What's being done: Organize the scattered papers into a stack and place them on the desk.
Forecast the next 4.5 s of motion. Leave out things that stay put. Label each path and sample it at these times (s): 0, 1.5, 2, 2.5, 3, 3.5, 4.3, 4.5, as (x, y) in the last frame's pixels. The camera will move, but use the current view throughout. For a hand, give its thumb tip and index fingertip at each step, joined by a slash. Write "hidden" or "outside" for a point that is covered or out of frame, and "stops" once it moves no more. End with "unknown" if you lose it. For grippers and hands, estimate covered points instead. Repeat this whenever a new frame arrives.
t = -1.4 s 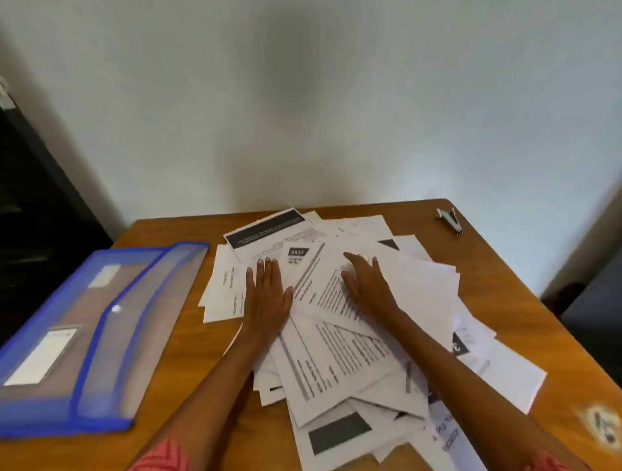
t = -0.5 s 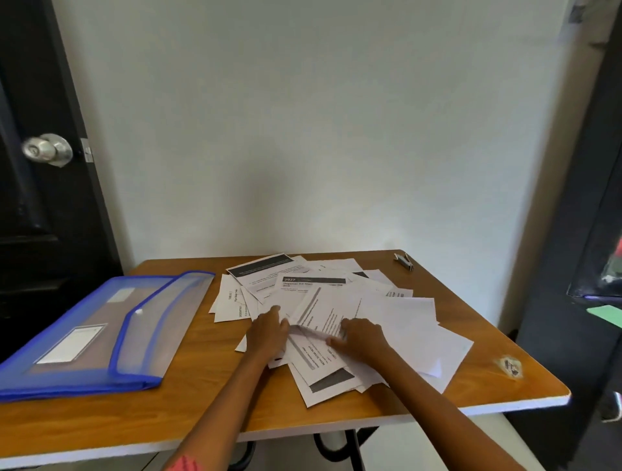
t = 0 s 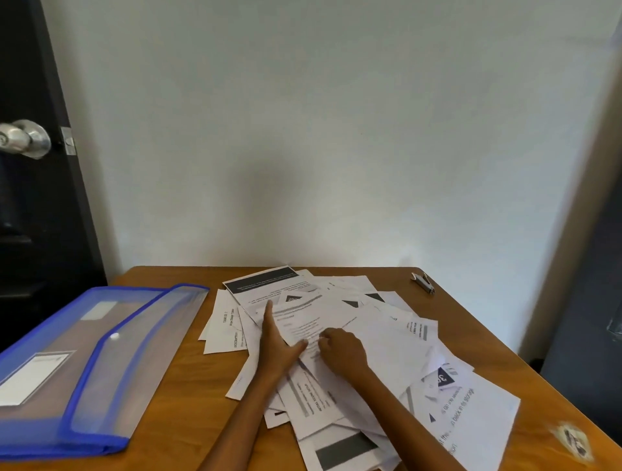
printed sheet with thin gray header: (358, 342) (305, 324) (216, 328) (108, 375) (108, 368) (88, 376) (95, 375) (95, 375)
printed sheet with thin gray header: (313, 398) (313, 398) (313, 398) (313, 398) (313, 398) (313, 398) (333, 363) (334, 354)
left hand: (307, 335)/(275, 298) (259, 319)/(237, 301) (160, 328)/(172, 314) (79, 388)/(28, 386) (92, 370)/(50, 372) (140, 356)/(112, 337) (263, 357)/(250, 341) (252, 339)/(249, 340)
right hand: (323, 333)/(320, 342) (352, 315)/(352, 313) (277, 322)/(291, 302) (174, 371)/(184, 349) (170, 361)/(183, 340) (234, 348)/(235, 340) (298, 370)/(307, 361) (300, 365)/(314, 326)

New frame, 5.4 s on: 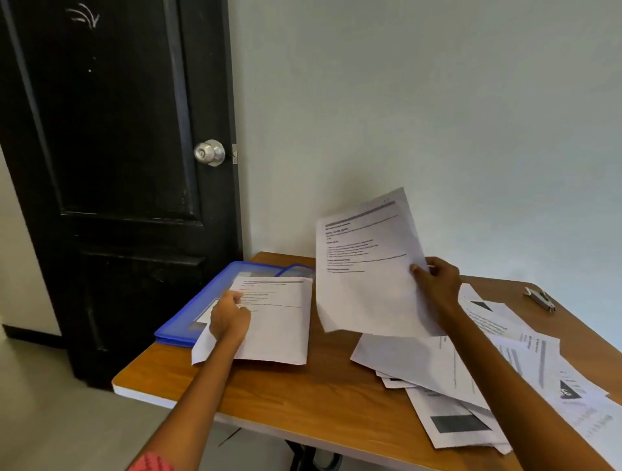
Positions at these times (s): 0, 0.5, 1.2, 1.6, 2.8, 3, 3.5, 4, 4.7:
printed sheet with thin gray header: (262, 319) (244, 314) (252, 347) (322, 381) (314, 292) (315, 292) (289, 336) (286, 327) (225, 344)
printed sheet with thin gray header: (371, 270) (311, 313) (302, 321) (329, 309) (314, 289) (315, 293) (289, 338) (285, 326) (227, 343)
left hand: (242, 303)/(236, 293) (226, 305)/(216, 300) (247, 288)/(250, 285) (283, 333)/(276, 317) (264, 300)/(261, 285) (272, 328)/(260, 307) (229, 346)/(198, 333) (242, 338)/(226, 339) (195, 331)/(177, 313)
right hand: (413, 264)/(413, 264) (352, 306)/(353, 303) (336, 317)/(352, 303) (369, 311)/(377, 303) (351, 291)/(362, 281) (343, 318)/(358, 302) (321, 354)/(334, 332) (314, 346)/(331, 323) (278, 340)/(295, 319)

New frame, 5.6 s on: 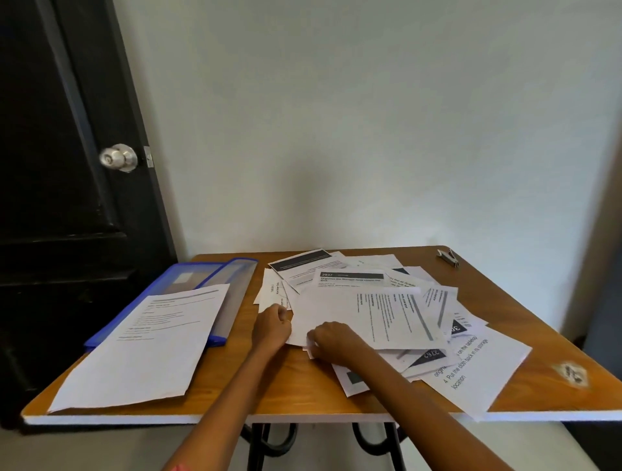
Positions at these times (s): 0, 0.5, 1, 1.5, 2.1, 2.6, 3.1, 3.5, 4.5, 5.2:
printed sheet with thin gray header: (367, 317) (365, 311) (316, 298) (309, 315) (305, 295) (215, 311) (160, 345) (142, 346) stops
sheet with dark bands numbered 2937: (352, 280) (352, 280) (352, 280) (352, 280) (352, 280) (352, 280) (352, 280) (352, 280) (335, 289) (320, 273)
left hand: (285, 314)/(284, 308) (284, 312)/(279, 311) (265, 292)/(291, 307) (283, 322)/(282, 301) (272, 305)/(271, 289) (161, 311)/(156, 298) (115, 343)/(96, 333) (200, 300)/(194, 286) (293, 299)/(289, 295) (282, 291)/(280, 290)
right hand: (309, 342)/(315, 340) (322, 344)/(319, 334) (356, 292)/(354, 297) (358, 287)/(350, 296) (349, 284)/(344, 289) (252, 311)/(254, 317) (191, 331)/(208, 335) (272, 298)/(282, 315) (373, 289)/(375, 284) (370, 284)/(372, 283)

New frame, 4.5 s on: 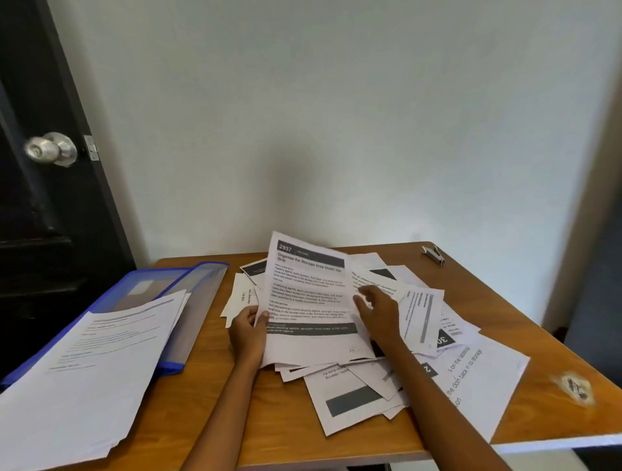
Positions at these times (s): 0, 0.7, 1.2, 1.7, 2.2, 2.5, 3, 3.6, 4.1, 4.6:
sheet with dark bands numbered 2937: (311, 301) (293, 283) (279, 262) (228, 253) (205, 255) (195, 274) stops
large-print Bed Linen task sheet: (379, 288) (379, 288) (379, 288) (379, 288) (379, 288) (379, 288) (379, 288) (318, 309) (308, 270) (315, 246)
left hand: (264, 311)/(261, 307) (251, 303)/(249, 302) (235, 275)/(219, 272) (163, 279)/(162, 277) (181, 288)/(185, 286) (187, 287)/(192, 284) (249, 293)/(249, 289) (268, 284)/(261, 278) (277, 217)/(277, 213) (264, 254)/(229, 245)
right hand: (355, 297)/(358, 290) (352, 291)/(354, 289) (329, 283)/(330, 275) (270, 263)/(277, 254) (239, 271)/(248, 264) (239, 273)/(249, 269) (297, 279)/(293, 279) (357, 285)/(354, 280) (339, 245)/(345, 229) (364, 242)/(366, 249)

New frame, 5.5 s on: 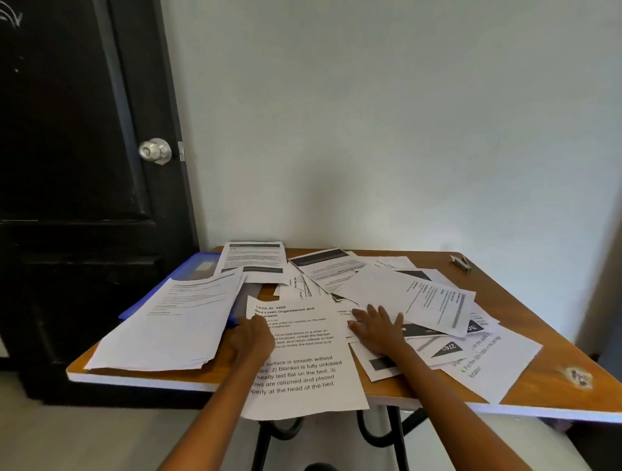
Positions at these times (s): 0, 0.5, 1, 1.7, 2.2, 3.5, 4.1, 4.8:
printed sheet with thin gray header: (408, 296) (408, 296) (428, 297) (375, 259) (343, 302) (184, 310) (165, 321) (177, 320)
sheet with dark bands numbered 3080: (472, 324) (472, 324) (472, 324) (472, 324) (472, 324) (472, 324) (472, 324) (437, 294)
loose pile of printed papers: (408, 319) (425, 320) stops
left hand: (262, 334)/(257, 323) (269, 332)/(263, 319) (319, 314)/(309, 314) (307, 292)/(311, 302) (287, 266)/(309, 283) (136, 319)/(128, 310) (186, 301)/(182, 291) (314, 313)/(315, 311)
right hand: (350, 321)/(354, 307) (369, 319)/(373, 305) (389, 312)/(401, 293) (406, 272)/(400, 266) (367, 293)/(372, 290) (235, 296)/(240, 299) (264, 294)/(272, 302) (385, 308)/(397, 299)

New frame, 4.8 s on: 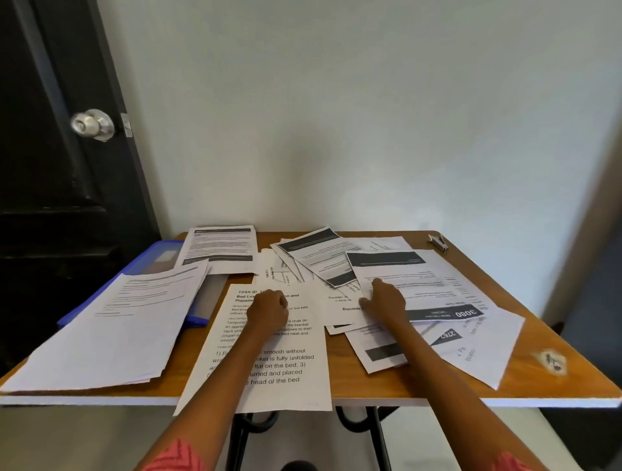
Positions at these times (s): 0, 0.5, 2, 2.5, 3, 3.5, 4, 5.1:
sheet with dark bands numbered 3080: (413, 285) (394, 293) (332, 291) (335, 298) (328, 296) (325, 297) (326, 307) (334, 307)
left hand: (284, 306)/(285, 304) (281, 306)/(284, 304) (261, 287)/(262, 291) (281, 296)/(276, 295) (278, 299)/(278, 300) (274, 298)/(275, 299) (277, 301)/(274, 299) (298, 275)/(289, 275)
right hand: (359, 296)/(373, 286) (343, 299)/(361, 293) (370, 288)/(368, 293) (371, 289)/(372, 291) (383, 275)/(372, 278) (371, 282)/(365, 283) (367, 296)/(365, 287) (375, 268)/(379, 256)

